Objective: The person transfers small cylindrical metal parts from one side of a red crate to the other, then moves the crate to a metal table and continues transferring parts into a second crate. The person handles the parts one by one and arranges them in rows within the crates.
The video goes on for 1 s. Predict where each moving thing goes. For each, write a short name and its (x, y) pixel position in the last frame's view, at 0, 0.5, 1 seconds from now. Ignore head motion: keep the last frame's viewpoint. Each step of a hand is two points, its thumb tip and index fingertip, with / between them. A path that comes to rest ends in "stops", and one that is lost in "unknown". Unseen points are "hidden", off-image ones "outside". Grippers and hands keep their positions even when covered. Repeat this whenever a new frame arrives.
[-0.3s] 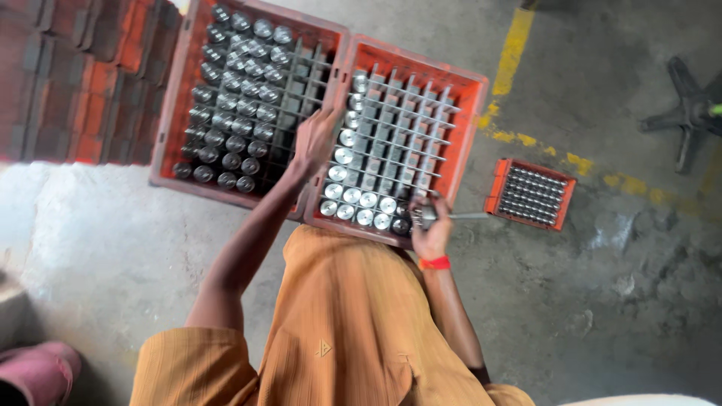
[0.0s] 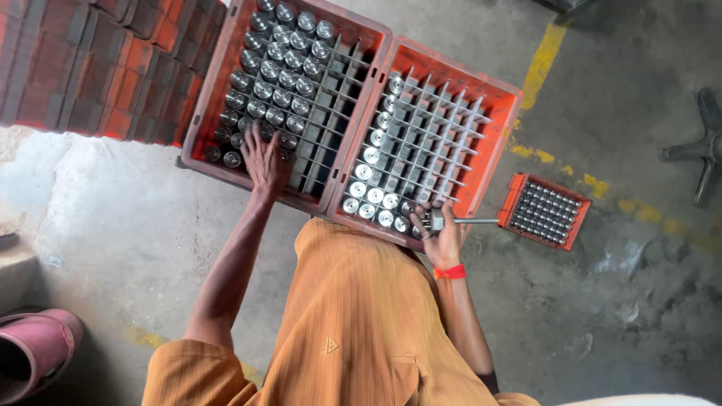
metal gauge tool with rod handle: (450, 220) (433, 212) (432, 209)
small cylindrical metal part: (289, 142) (320, 160) (389, 218)
left hand: (294, 148)/(280, 130) (332, 156)/(328, 154) (393, 228)/(390, 216)
right hand: (450, 203)/(437, 207) (425, 201)/(419, 199) (412, 190)/(414, 185)

